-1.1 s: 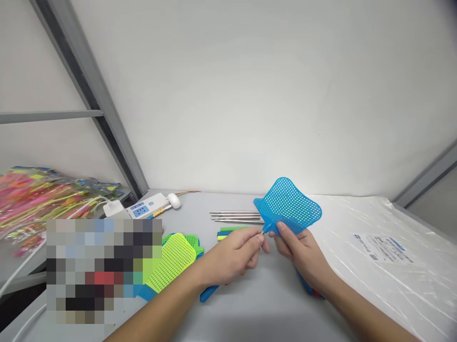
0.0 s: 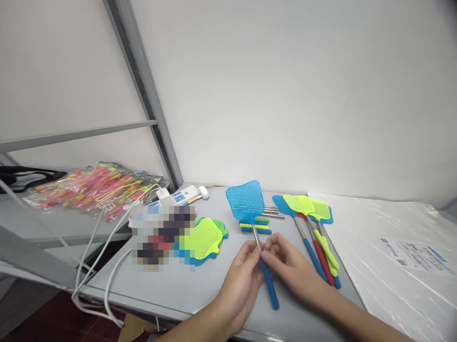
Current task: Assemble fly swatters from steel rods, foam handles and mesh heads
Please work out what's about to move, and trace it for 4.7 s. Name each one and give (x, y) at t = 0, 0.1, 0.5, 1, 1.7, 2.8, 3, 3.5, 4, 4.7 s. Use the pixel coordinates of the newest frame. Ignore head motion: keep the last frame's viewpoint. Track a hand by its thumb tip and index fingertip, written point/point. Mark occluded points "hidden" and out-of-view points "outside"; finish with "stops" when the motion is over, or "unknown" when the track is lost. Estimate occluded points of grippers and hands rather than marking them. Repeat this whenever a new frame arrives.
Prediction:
blue mesh swatter head: (246, 200) (244, 195) (223, 213) (216, 225) (184, 209) (93, 131) (72, 123) (86, 100) (102, 106) (119, 113)
steel rod with blue handle: (264, 266) (263, 258) (266, 260) (267, 262) (254, 266) (235, 228) (215, 221) (204, 201) (194, 201) (237, 210)
left hand: (260, 247)/(262, 247) (257, 246)/(262, 243) (247, 241)/(253, 237) (242, 246)/(251, 241) (206, 224)/(213, 223) (202, 202)/(218, 215) (166, 184)/(181, 194) (210, 202)/(227, 215) (177, 186)/(203, 191) (256, 219)/(270, 216)
right hand: (262, 252)/(265, 253) (259, 256)/(264, 256) (264, 265)/(266, 270) (262, 267)/(252, 258) (272, 280)/(275, 295) (312, 289)/(302, 283) (327, 297)/(315, 290) (330, 291)/(319, 283) (339, 289)/(331, 282) (330, 288)/(322, 283)

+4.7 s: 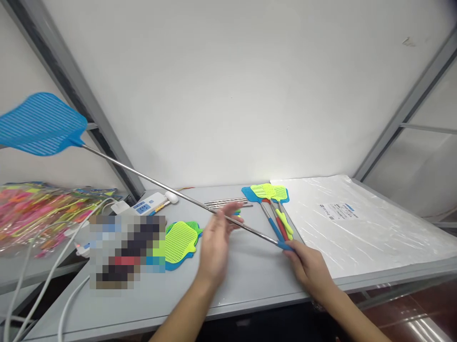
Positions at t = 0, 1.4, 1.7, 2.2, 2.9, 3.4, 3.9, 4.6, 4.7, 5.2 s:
blue mesh swatter head: (41, 123) (160, 203) (201, 213) (273, 179) (271, 188) stops
steel rod with blue handle: (207, 208) (239, 243) (249, 247) (292, 208) (282, 213) (280, 211) hidden hidden hidden hidden
blue foam handle: (229, 222) (229, 222) (229, 222) (229, 222) (229, 222) (229, 222) (232, 224) (239, 247) stops
telescopic steel rod: hidden hidden hidden hidden hidden hidden hidden (230, 206) (231, 204) (250, 216)
left hand: (223, 211)/(235, 206) (169, 210)/(186, 199) (213, 219)/(229, 211) (242, 243)/(250, 232) (250, 251)/(257, 249) (261, 252)/(264, 247) (230, 247)/(230, 227) (228, 247)/(231, 246) (228, 248)/(231, 249) (234, 256)/(233, 254)
right hand: (287, 251)/(283, 249) (272, 262)/(272, 266) (252, 252)/(258, 266) (290, 209)/(292, 207) (282, 210)/(278, 209) (277, 211)/(273, 214) (246, 205)/(246, 208) (243, 207)/(246, 210) (244, 205)/(248, 208) (260, 239)/(261, 236)

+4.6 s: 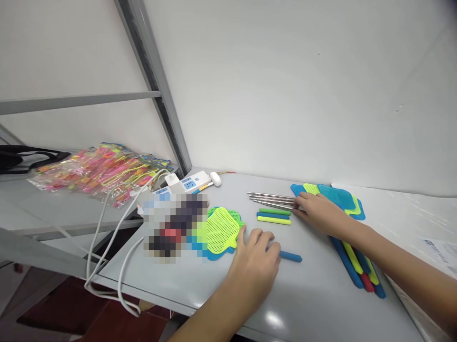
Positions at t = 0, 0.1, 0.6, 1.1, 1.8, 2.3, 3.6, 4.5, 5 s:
blue foam handle: (284, 255) (285, 256) (287, 258) (289, 268) (297, 283) (273, 257) (279, 266) (273, 260) (261, 260)
telescopic steel rod: (277, 201) (279, 200) (313, 224) (303, 250) (295, 259) (309, 252) (340, 219) (331, 234) (323, 248)
left hand: (276, 253)/(278, 252) (275, 255)/(278, 256) (283, 267)/(280, 263) (288, 280)/(289, 277) (288, 291)/(307, 277) (281, 265)/(284, 262) (286, 272)/(285, 276) (281, 267)/(284, 265) (242, 237)/(261, 239)
right hand: (295, 207)/(298, 211) (299, 205)/(302, 210) (328, 263)/(326, 257) (335, 276)/(332, 279) (327, 280)/(322, 281) (328, 277)/(325, 273) (312, 231)/(308, 252) (320, 227)/(299, 223) (311, 229)/(298, 253)

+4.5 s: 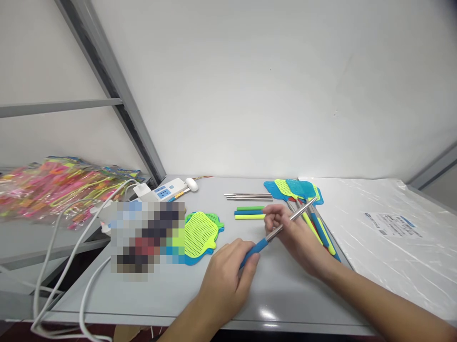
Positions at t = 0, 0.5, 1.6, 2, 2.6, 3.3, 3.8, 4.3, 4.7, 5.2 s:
blue foam handle: (250, 254) (238, 255) (229, 229) (246, 233) (219, 277) (189, 261) (200, 259) (198, 260) (204, 264) (217, 240)
telescopic steel rod: (290, 219) (283, 232) (254, 240) (263, 241) (240, 261) (208, 238) (220, 241) (219, 240) (227, 247) (231, 227)
blue mesh swatter head: (190, 259) (190, 259) (190, 259) (190, 259) (190, 259) (190, 265) (212, 265) (222, 257) (270, 260) (268, 259)
left hand: (254, 257)/(257, 255) (214, 235)/(234, 235) (226, 189)/(234, 200) (243, 194)/(249, 209) (227, 284)/(223, 288) (192, 258)/(196, 240) (200, 259)/(208, 242) (201, 259)/(209, 240) (207, 263)/(217, 247) (222, 238)/(222, 229)
right hand: (279, 214)/(265, 214) (275, 218)/(266, 241) (260, 244)/(264, 255) (262, 243)/(268, 254) (245, 264)/(239, 243) (219, 282)/(210, 261) (238, 276)/(227, 257) (251, 255)/(243, 252) (297, 269)/(292, 270) (291, 273)/(277, 263)

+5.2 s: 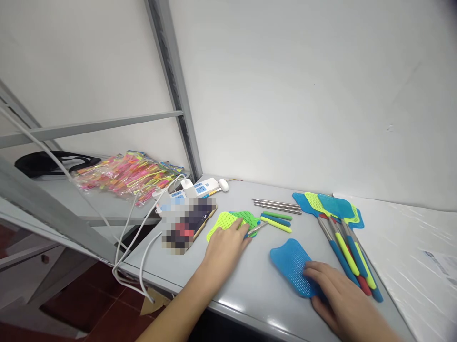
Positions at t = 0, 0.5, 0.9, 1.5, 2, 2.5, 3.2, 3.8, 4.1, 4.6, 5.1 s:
blue foam handle: (243, 238) (268, 271) (269, 272) (270, 270) (270, 272) hidden hidden hidden hidden hidden outside
telescopic steel rod: (257, 229) (291, 263) (291, 266) (292, 265) (293, 267) (290, 271) (291, 264) (307, 254) (264, 248) (242, 227) (268, 223)
blue mesh swatter head: (295, 267) (351, 263) (353, 243) (368, 260) (367, 262) (356, 262) (332, 221) (273, 210) (176, 186) (115, 153) (126, 120)
left hand: (248, 238)/(249, 229) (272, 272)/(267, 274) (272, 275)/(271, 276) (274, 273)/(272, 273) (275, 275)/(273, 273) (274, 279)/(271, 281) (287, 273)/(294, 293) (306, 239)/(322, 246) (198, 195)/(211, 197) (210, 201)/(225, 216) (226, 187)/(250, 195)
right hand: (317, 291)/(302, 276) (358, 276)/(357, 280) (342, 262)/(348, 277) (338, 267)/(325, 271) (334, 266)/(324, 273) (326, 270)/(319, 289) (298, 255)/(291, 257) (303, 255)/(292, 257) (350, 312)/(357, 332) (366, 313)/(358, 313) outside

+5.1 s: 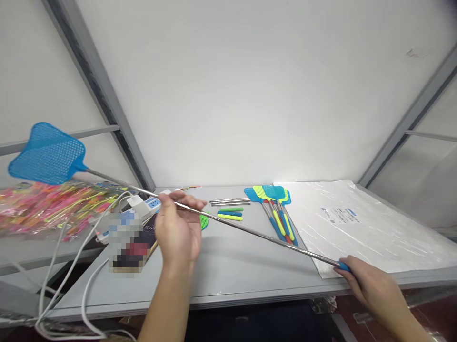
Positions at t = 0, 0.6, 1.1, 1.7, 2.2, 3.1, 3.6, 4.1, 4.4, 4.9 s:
blue foam handle: (345, 268) (348, 263) (328, 263) hidden hidden hidden hidden hidden hidden hidden
telescopic steel rod: (213, 217) (224, 213) (258, 223) (278, 219) hidden hidden hidden hidden hidden hidden
blue mesh swatter head: (48, 154) (95, 155) (177, 173) (254, 185) (271, 190) stops
neon yellow foam handle: (230, 217) (230, 217) (230, 217) (230, 217) (230, 216) (231, 229) (222, 237) (227, 239) (222, 241) (229, 243)
telescopic steel rod: hidden hidden hidden hidden hidden (227, 202) (238, 192) (237, 199) (242, 211) (237, 226)
left hand: (166, 195)/(188, 197) (178, 191)/(198, 190) (174, 186)/(199, 180) (262, 201)/(268, 201) (222, 221)/(225, 218) (223, 234)/(228, 229) (225, 239)/(223, 241) (226, 241)/(229, 248) (223, 238)/(227, 248) (229, 244)/(231, 256)
right hand: (336, 268)/(339, 270) (343, 265)/(349, 272) (324, 266)/(330, 276) (289, 232)/(286, 240) (286, 208)/(287, 212) (237, 199)/(237, 200) (240, 195)/(235, 198) (227, 221)/(222, 219) (234, 206)/(229, 204) (252, 189)/(246, 209)

